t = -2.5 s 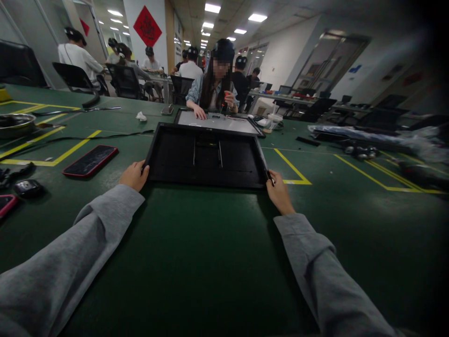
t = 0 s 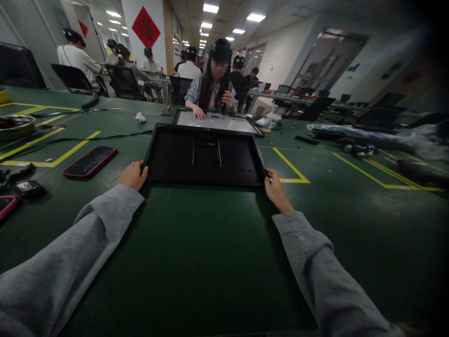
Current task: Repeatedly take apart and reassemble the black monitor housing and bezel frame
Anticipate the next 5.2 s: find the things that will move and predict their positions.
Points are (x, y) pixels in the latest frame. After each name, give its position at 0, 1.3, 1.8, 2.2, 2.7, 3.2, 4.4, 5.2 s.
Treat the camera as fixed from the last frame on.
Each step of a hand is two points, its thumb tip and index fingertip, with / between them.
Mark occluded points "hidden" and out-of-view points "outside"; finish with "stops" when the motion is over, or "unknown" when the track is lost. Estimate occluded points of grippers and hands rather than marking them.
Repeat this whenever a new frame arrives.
left hand: (147, 168)/(144, 163) (148, 167)/(144, 160) (152, 168)/(144, 160) (153, 168)/(144, 160) (153, 168)/(144, 160) (160, 174)/(144, 160) (160, 176)/(162, 162) (162, 178)/(175, 175)
right hand: (264, 176)/(265, 168) (264, 176)/(265, 169) (265, 176)/(265, 169) (264, 176)/(265, 169) (264, 176)/(265, 169) (258, 175)/(265, 169) (248, 179)/(259, 164) (220, 188)/(214, 179)

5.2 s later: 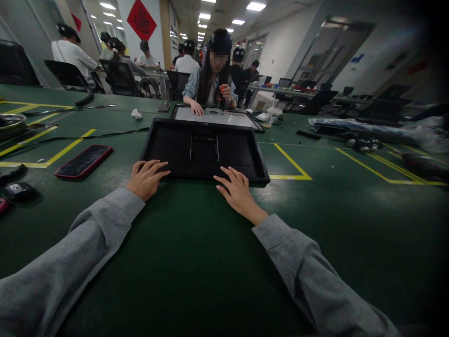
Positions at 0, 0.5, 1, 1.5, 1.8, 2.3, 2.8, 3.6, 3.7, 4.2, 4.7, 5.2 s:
black monitor back housing: (204, 152) (203, 151) (201, 152) (201, 152) (201, 154) (199, 154) (202, 154) (202, 153) (203, 154) (203, 154) (203, 154) (234, 162)
black monitor bezel frame: (204, 150) (203, 150) (202, 150) (203, 150) (202, 150) (201, 150) (203, 151) (203, 148) (204, 150) (204, 149) (204, 150) (234, 159)
left hand: (158, 177)/(172, 173) (192, 183)/(201, 176) (190, 187)/(198, 176) (191, 187)/(198, 175) (190, 186)/(198, 175) (190, 181)/(197, 172) (147, 160)/(142, 156) (142, 158)/(140, 153) (144, 159)/(142, 154) (145, 160)/(141, 153) (146, 161)/(144, 154) (178, 172)/(174, 164)
right hand: (218, 187)/(212, 177) (203, 188)/(200, 177) (203, 187)/(200, 177) (203, 187)/(199, 176) (202, 187)/(199, 177) (205, 187)/(203, 173) (212, 187)/(208, 175) (229, 178)/(225, 173) (228, 179)/(225, 174) (229, 179)/(225, 174) (230, 177)/(226, 173) (205, 184)/(202, 175)

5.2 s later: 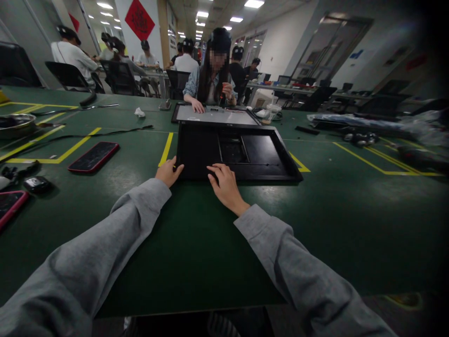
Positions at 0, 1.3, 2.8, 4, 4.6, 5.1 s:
black monitor back housing: (236, 154) (292, 155) (311, 159) stops
black monitor bezel frame: (236, 152) (293, 152) (244, 125) (202, 153) (204, 154) (203, 164)
left hand: (183, 166)/(179, 158) (175, 170)/(180, 172) (176, 171)/(181, 173) (203, 211)/(208, 206) (175, 171)/(175, 161) (173, 179)/(168, 182)
right hand: (210, 175)/(206, 167) (249, 170)/(248, 164) (242, 174)/(240, 180) (225, 180)/(227, 190) (217, 186)/(217, 191) (217, 182)/(216, 187)

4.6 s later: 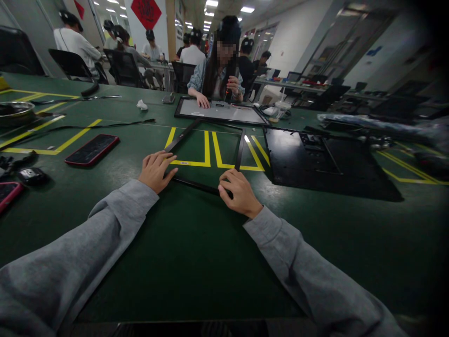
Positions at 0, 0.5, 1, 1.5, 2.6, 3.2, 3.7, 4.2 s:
black monitor back housing: (326, 162) (326, 162) (326, 162) (326, 162) (326, 162) (335, 159) (332, 159) (288, 165)
black monitor bezel frame: (207, 152) (206, 162) (198, 158) (197, 158) (204, 152) (203, 146) (209, 122) (216, 113)
left hand: (175, 169)/(177, 157) (173, 177)/(168, 180) (156, 162)/(146, 147) unknown
right hand: (219, 187)/(220, 191) (220, 183)/(219, 187) (226, 179)/(220, 177) (223, 182)/(217, 172) (240, 171)/(238, 166) (287, 164)/(286, 155) (285, 166)/(284, 157) (221, 180)/(220, 168)

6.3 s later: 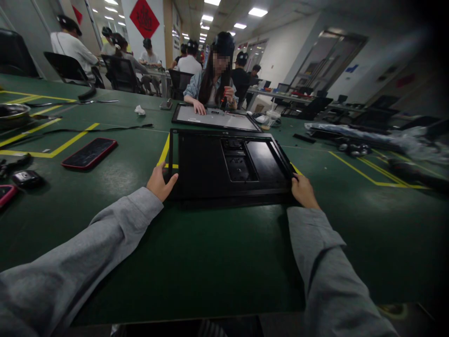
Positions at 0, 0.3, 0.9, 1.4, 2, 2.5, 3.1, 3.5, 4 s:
black monitor back housing: (237, 168) (235, 166) (202, 157) stops
black monitor bezel frame: (227, 162) (226, 161) (202, 154) (202, 155) (202, 156) (202, 155) (203, 155) (203, 156) (203, 152)
left hand: (176, 174)/(167, 159) (172, 172)/(168, 160) (140, 160)/(137, 149) (141, 161)/(138, 150) (138, 164)/(134, 152) stops
right hand: (292, 179)/(291, 174) (291, 179)/(293, 174) (263, 173)/(264, 169) stops

